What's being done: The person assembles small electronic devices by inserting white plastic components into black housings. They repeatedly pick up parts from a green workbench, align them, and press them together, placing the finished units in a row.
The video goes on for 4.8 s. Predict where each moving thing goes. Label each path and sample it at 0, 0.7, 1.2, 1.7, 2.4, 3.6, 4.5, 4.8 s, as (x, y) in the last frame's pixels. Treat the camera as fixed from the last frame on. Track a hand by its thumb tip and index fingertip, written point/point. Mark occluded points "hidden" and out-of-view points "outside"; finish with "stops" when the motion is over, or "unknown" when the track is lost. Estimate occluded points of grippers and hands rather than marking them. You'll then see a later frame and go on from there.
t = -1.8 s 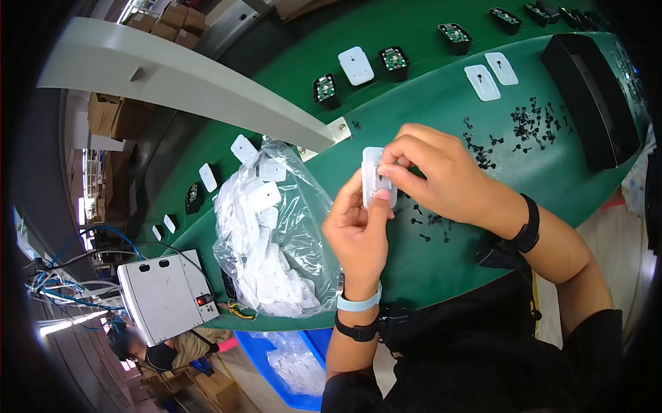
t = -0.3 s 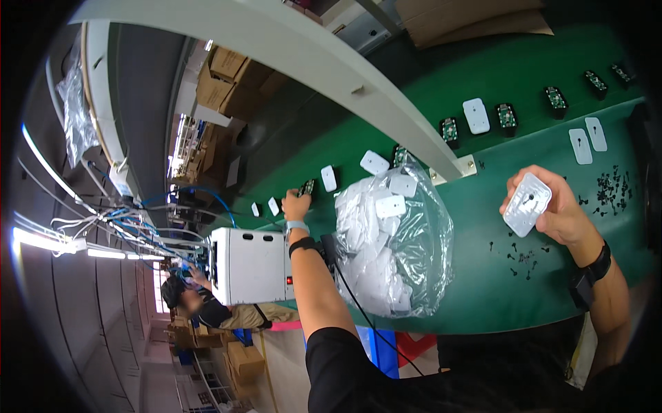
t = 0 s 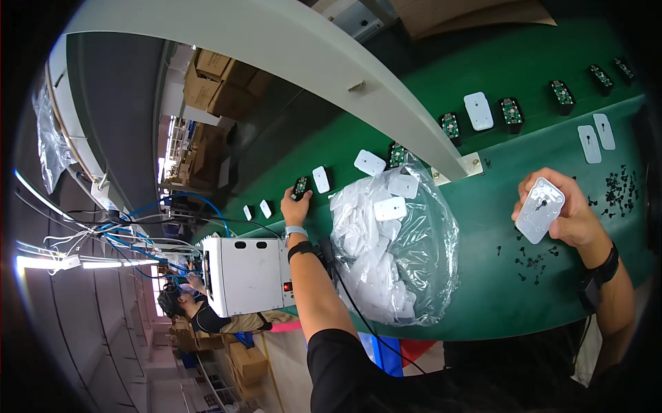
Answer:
white plastic cover: (540, 210) (538, 217) (507, 219) (490, 213) (479, 226) (316, 178) (315, 188) (315, 188)
black housing with circuit board: (300, 188) (304, 225) (549, 277) (564, 254) (546, 245) hidden hidden hidden
white plastic cover: (390, 209) (390, 209) (390, 209) (390, 209) (390, 209) (390, 209) (385, 208) (468, 261)
small black pin: (543, 203) (544, 211) (519, 220) (506, 224) (490, 230) hidden hidden hidden
left hand: (311, 191)/(295, 188) (308, 229)/(290, 214) (487, 254)/(472, 205) (498, 244)/(484, 197) (493, 233)/(467, 198) (315, 177)/(304, 176) (392, 216)/(387, 201) (483, 275)/(481, 255)
right hand: (555, 234)/(528, 188) (552, 244)/(524, 192) (527, 246)/(505, 197) (511, 248)/(495, 204) (504, 241)/(497, 207) (503, 253)/(507, 248) (504, 253)/(510, 248) (505, 271)/(511, 266)

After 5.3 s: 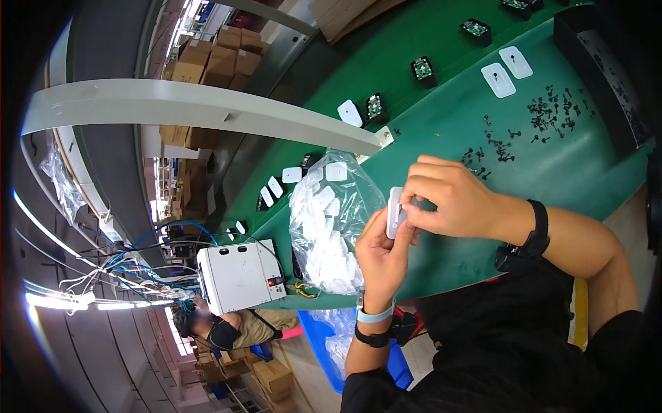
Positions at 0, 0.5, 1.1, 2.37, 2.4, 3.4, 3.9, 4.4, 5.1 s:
white plastic cover: (395, 212) (395, 220) (409, 176) (402, 196) (401, 196) (405, 186) (408, 187) (410, 74) (393, 84)
black housing with circuit board: (261, 202) (261, 202) (259, 204) (370, 220) (374, 218) (415, 189) (417, 114) (416, 75) hidden
small black pin: (400, 208) (397, 217) (423, 168) (400, 189) (399, 189) hidden hidden hidden hidden
left hand: (409, 220)/(405, 201) (391, 223)/(399, 214) (262, 208)/(254, 202) (363, 215)/(352, 195) (370, 209)/(357, 189) (396, 189)/(385, 170) (398, 182)/(394, 165) (374, 220)/(372, 214) (341, 177)/(335, 162)
right hand: (412, 211)/(415, 201) (409, 244)/(381, 199) (432, 190)/(414, 153) (409, 212)/(384, 175) (409, 213)/(384, 176) (407, 205)/(400, 169) (415, 193)/(399, 166) (420, 71)/(415, 53) (435, 155)/(429, 156)

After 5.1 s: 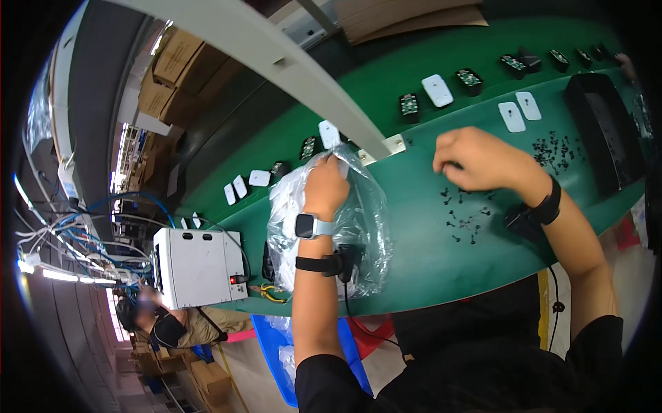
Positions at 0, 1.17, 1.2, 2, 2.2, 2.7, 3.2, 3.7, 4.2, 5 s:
white plastic cover: (341, 168) (409, 224) (413, 224) (425, 212) (423, 213) (429, 214) (429, 211) (445, 182) (451, 176) (425, 182)
black housing with circuit board: (279, 169) (279, 169) (279, 169) (279, 169) (279, 169) (279, 169) (279, 169) (284, 174) (289, 179) (453, 180)
small black pin: hidden (433, 217) (432, 217) (435, 209) (433, 209) (429, 211) (428, 208) (445, 176) (451, 170) hidden
left hand: (338, 174)/(335, 158) (409, 224)/(403, 207) (415, 224)/(408, 207) (434, 221)/(417, 198) (430, 221)/(418, 202) (428, 221)/(415, 202) (419, 220)/(419, 206) (267, 169)/(252, 184) (283, 197)/(266, 189) (419, 206)/(402, 169)
right hand: (454, 168)/(448, 168) (447, 218)/(448, 213) (444, 220)/(446, 214) (444, 212)/(447, 204) (443, 213)/(445, 204) (442, 212)/(434, 194) (444, 234)/(424, 190) (460, 196)/(431, 155) (462, 192)/(436, 150) (443, 207)/(421, 165)

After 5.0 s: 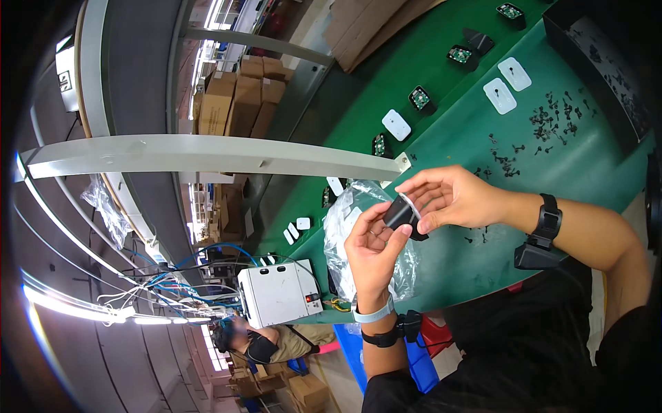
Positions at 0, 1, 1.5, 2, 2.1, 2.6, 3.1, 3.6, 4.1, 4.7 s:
white plastic cover: (410, 205) (421, 197) (416, 203) (421, 190) (413, 188) (421, 94) (386, 126) stops
black housing with circuit board: (401, 215) (406, 201) (410, 195) (422, 180) (421, 172) hidden hidden hidden hidden hidden
white plastic cover: hidden hidden hidden (350, 221) (350, 221) (350, 221) (358, 219) (368, 216) (412, 190) (438, 202)
left hand: (407, 228)/(386, 201) (410, 209)/(393, 187) (412, 206)/(400, 189) (426, 185)/(414, 168) (425, 183)/(408, 165) (435, 186)/(432, 181) (364, 221)/(362, 211) (366, 214)/(360, 200) (399, 190)/(406, 176) (433, 200)/(443, 177)
right hand: (421, 228)/(399, 194) (423, 220)/(408, 181) (427, 204)/(413, 182) (437, 189)/(424, 171) (437, 175)/(425, 158) (435, 79)/(427, 68) (440, 171)/(432, 173) (473, 234)/(472, 231) (478, 240)/(477, 233) (456, 195)/(454, 189)

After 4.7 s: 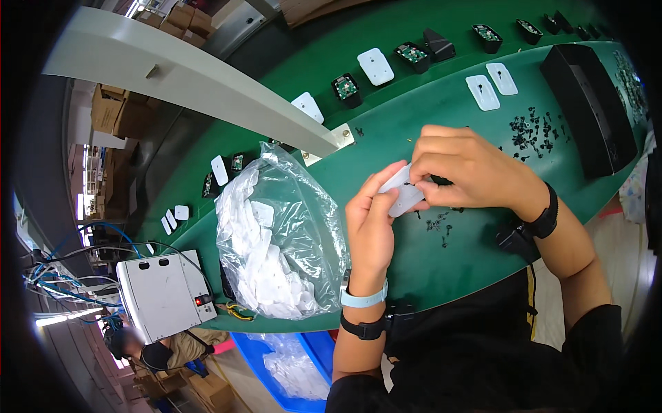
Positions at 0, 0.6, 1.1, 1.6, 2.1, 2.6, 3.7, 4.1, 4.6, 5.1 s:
white plastic cover: (401, 191) (395, 188) (396, 185) (399, 191) (399, 189) (395, 173) (421, 156) (410, 182) (405, 164) (409, 173)
black housing with circuit board: (210, 186) (210, 186) (210, 186) (210, 186) (210, 186) (210, 186) (237, 219) (362, 191) (365, 180) (359, 172)
small black pin: (409, 184) (406, 181) (404, 178) (405, 185) (404, 187) (395, 168) (412, 150) (395, 176) stops
left hand: (393, 189)/(405, 162) (403, 185)/(401, 162) (394, 187)/(387, 159) (395, 187)/(397, 164) (398, 188)/(394, 168) (379, 182)/(382, 156) (232, 242)/(219, 216) (377, 207)/(356, 159) (385, 190)/(360, 150) (392, 183)/(361, 156)
right hand: (427, 186)/(428, 177) (427, 189)/(428, 181) (427, 188)/(433, 177) (426, 195)/(433, 182) (420, 197)/(408, 170) (416, 195)/(380, 140) (431, 164)/(388, 124) (416, 200)/(380, 151) (409, 193)/(382, 152) (402, 195)/(395, 146)

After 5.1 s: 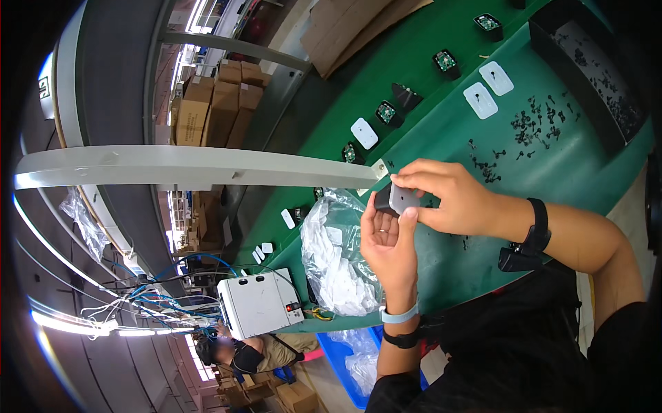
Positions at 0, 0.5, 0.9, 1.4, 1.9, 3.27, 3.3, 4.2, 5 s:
white plastic cover: (404, 200) (399, 214) (401, 235) (272, 240) (280, 240) (273, 246) stops
black housing with circuit board: (388, 199) (395, 205) (399, 225) hidden hidden hidden hidden hidden hidden
white plastic cover: hidden hidden hidden hidden hidden (347, 235) (346, 235) (395, 257) (400, 255)
small black pin: (403, 198) (400, 214) hidden hidden hidden hidden hidden hidden hidden
left hand: (401, 207)/(381, 190) (399, 219)/(381, 199) (413, 241)/(390, 214) (272, 240)/(266, 241) (277, 239)/(273, 241) (360, 230)/(347, 234) (359, 230)/(346, 234) (408, 265)/(386, 240) (412, 255)/(397, 233)
right hand: (410, 214)/(397, 181) (411, 226)/(392, 198) (411, 244)/(398, 218) (424, 211)/(420, 202) (440, 190)/(439, 188) (444, 205)/(446, 201) (442, 206)/(444, 202) (419, 249)/(418, 243) (424, 248)/(421, 241)

